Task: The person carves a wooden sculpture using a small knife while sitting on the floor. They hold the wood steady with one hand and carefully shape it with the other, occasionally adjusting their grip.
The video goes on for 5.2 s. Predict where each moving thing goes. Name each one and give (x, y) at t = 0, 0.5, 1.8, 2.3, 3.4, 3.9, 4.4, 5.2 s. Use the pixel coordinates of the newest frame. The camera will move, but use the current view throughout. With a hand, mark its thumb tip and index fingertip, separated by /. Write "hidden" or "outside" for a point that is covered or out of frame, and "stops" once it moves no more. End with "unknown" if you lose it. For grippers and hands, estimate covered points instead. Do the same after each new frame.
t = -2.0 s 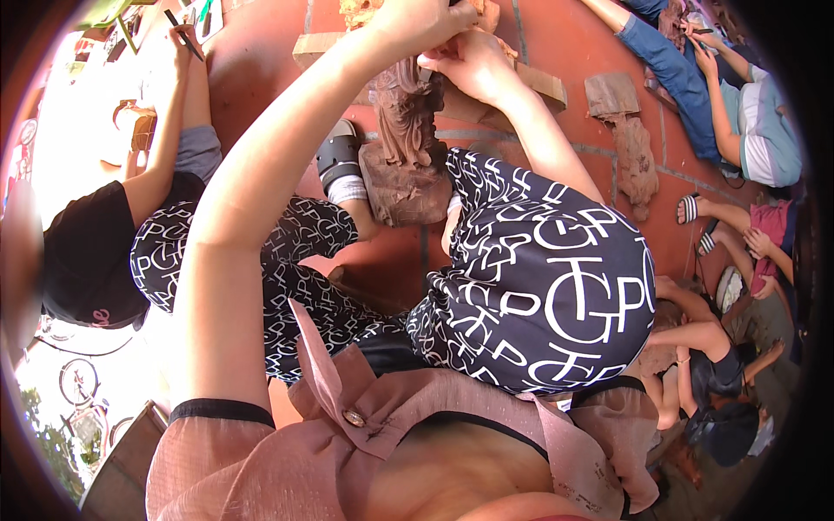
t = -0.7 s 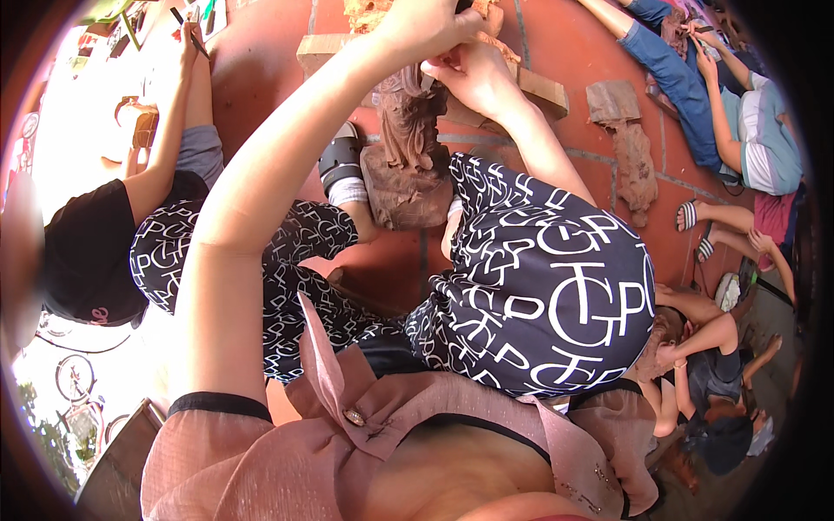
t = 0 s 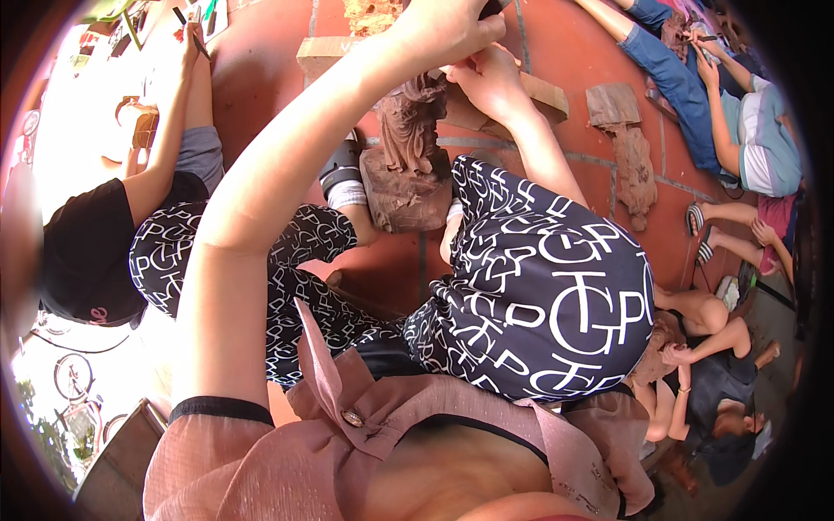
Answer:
flat metal carving knife: (489, 10) (458, 15) outside hidden hidden (546, 86) (536, 75) (442, 14)
left hand: (504, 18)/(474, 16) (475, 27)/(448, 25) (471, 6)/outside outside outside (397, 76)/(350, 59) (417, 69)/(374, 51) (438, 25)/(424, 1)
right hand: (440, 62)/(442, 58) (436, 68)/(435, 60) (427, 53)/(436, 52) (432, 44)/(442, 45) (430, 43)/(441, 36) (504, 80)/(499, 80) (492, 76)/(486, 74) (434, 57)/(449, 51)

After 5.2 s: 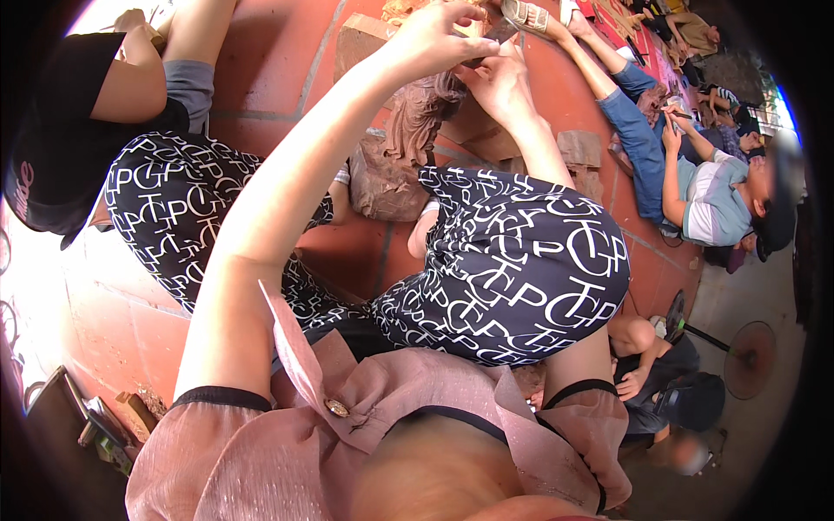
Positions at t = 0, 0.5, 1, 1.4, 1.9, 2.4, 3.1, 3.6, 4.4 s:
dark brown carved wooden statue: (413, 132) (413, 132) (413, 132) (413, 132) (413, 132) (413, 132) (390, 126) (369, 124) (375, 123)
flat metal carving knife: (485, 39) (484, 12) (474, 8) (486, 16) (481, 19) (486, 16) (592, 248) (605, 365) (505, 165)
left hand: (487, 45)/(479, 25) (486, 19)/(485, 0) (482, 14)/(474, 12) (498, 23)/outside (485, 21)/(476, 23) (501, 23)/(490, 17) (409, 91)/(366, 70) (383, 72)/(336, 63) (368, 110)/(342, 97)
right hand: (460, 70)/(472, 69) (465, 53)/(475, 32) (464, 52)/(475, 34) (462, 62)/(478, 38) (457, 69)/(475, 38) (465, 55)/(477, 38) (554, 250)/(552, 250) (602, 331)/(598, 335) (495, 140)/(484, 138)

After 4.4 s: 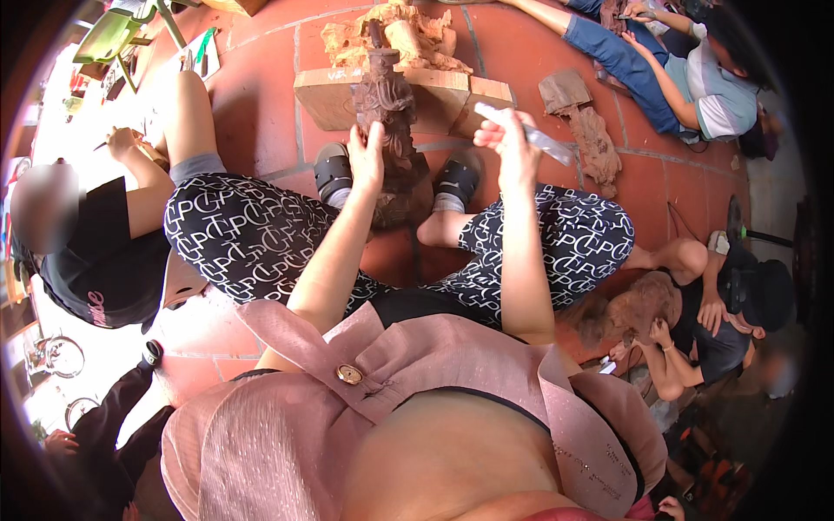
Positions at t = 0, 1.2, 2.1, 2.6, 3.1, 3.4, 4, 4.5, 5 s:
flat metal carving knife: (526, 133) (440, 154) (422, 185) (411, 183) (410, 174) (409, 168) (405, 177) (406, 167) (408, 162)
left hand: (384, 128)/(353, 124) (416, 145)/(374, 128) (432, 193)/(417, 179) (416, 194)/(419, 197) (412, 188)/(411, 187) (410, 183)/(409, 176) (407, 190)/(406, 185) (408, 178)/(408, 178) (411, 177)/(409, 170)
right hand: (509, 114)/(499, 116) (433, 148)/(432, 165) (419, 181)/(417, 167) (407, 171)/(405, 177) (407, 163)/(409, 169) (406, 154)/(404, 163) (402, 160)/(407, 170) (404, 151)/(404, 161) (409, 155)/(409, 156)

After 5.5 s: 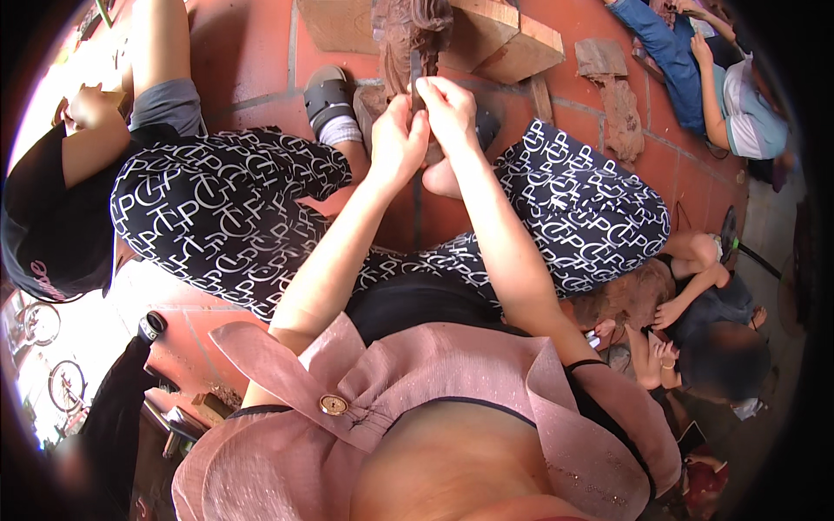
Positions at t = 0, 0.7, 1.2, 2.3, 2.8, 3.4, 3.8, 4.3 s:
flat metal carving knife: (417, 94) (411, 105) (413, 96) (412, 96) (409, 104) (409, 113) (413, 105) (414, 99)
left hand: (419, 111)/(417, 105) (412, 119)/(408, 112) (412, 118)/(408, 116) (421, 117)/(416, 116) (422, 122)/(418, 118) (421, 130)/(417, 129) (422, 123)/(419, 117) (425, 117)/(421, 114)
right hand: (418, 81)/(415, 83) (412, 89)/(411, 94) (414, 88)/(413, 92) (414, 84)/(410, 88) (412, 88)/(410, 94) (411, 98)/(409, 102) (414, 90)/(411, 94) (415, 84)/(411, 90)

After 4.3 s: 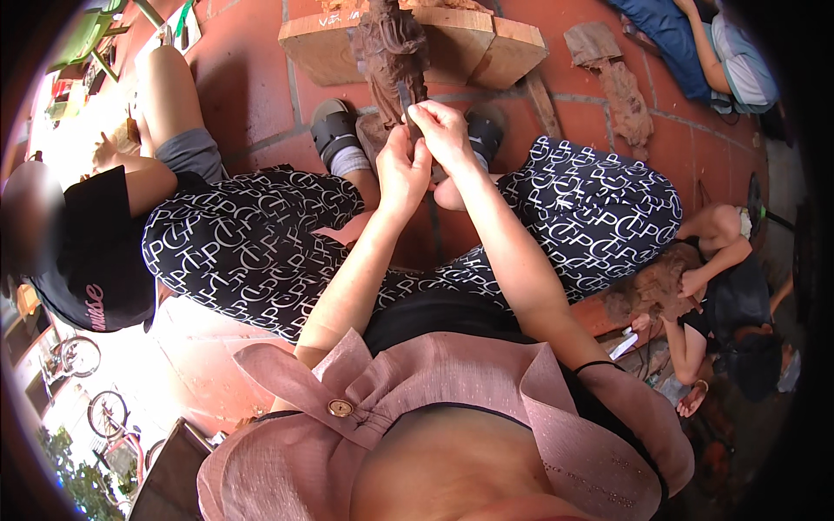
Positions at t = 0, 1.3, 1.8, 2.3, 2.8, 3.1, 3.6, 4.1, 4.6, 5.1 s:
flat metal carving knife: (410, 122) (412, 142) (415, 122) (417, 116) (417, 129) (415, 132) (412, 126) (413, 128) (416, 122) (421, 118)
left hand: (422, 139)/(418, 136) (423, 159)/(420, 156) (426, 140)/(423, 138) (428, 134)/(427, 131) (426, 147)/(427, 143) (419, 148)/(421, 148) (420, 141)/(410, 125) (418, 142)/(410, 125) (424, 135)/(415, 120) (431, 131)/(417, 113)
right hand: (409, 107)/(407, 114) (411, 128)/(409, 133) (414, 108)/(411, 114) (416, 101)/(414, 110) (417, 114)/(415, 123) (417, 122)/(414, 128) (414, 115)/(409, 120) (411, 115)/(409, 118) (416, 108)/(411, 114) (421, 103)/(412, 109)

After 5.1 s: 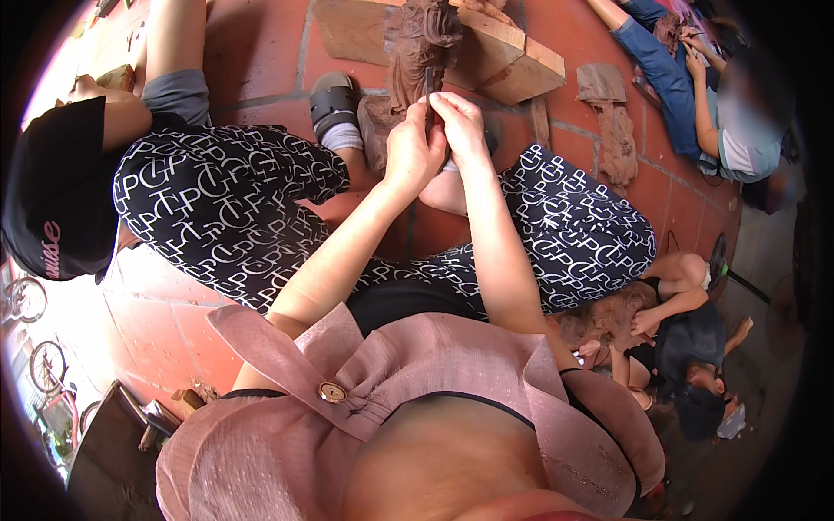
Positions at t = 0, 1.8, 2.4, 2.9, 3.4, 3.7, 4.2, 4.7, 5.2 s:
flat metal carving knife: (429, 111) (417, 148) (422, 129) (426, 135) (421, 123) (423, 136) (421, 128) (435, 155) (433, 134)
left hand: (436, 126)/(427, 105) (423, 156)/(425, 151) (428, 143)/(426, 138) (431, 144)/(431, 138) (429, 137)/(430, 135) (427, 150)/(429, 146) (428, 142)/(427, 136) (439, 161)/(443, 165) (442, 142)/(444, 142)
right hand: (433, 97)/(422, 101) (417, 133)/(415, 137) (422, 118)/(419, 119) (425, 121)/(420, 124) (422, 113)/(416, 120) (422, 124)/(419, 129) (423, 117)/(418, 122) (434, 139)/(431, 147) (434, 119)/(429, 127)

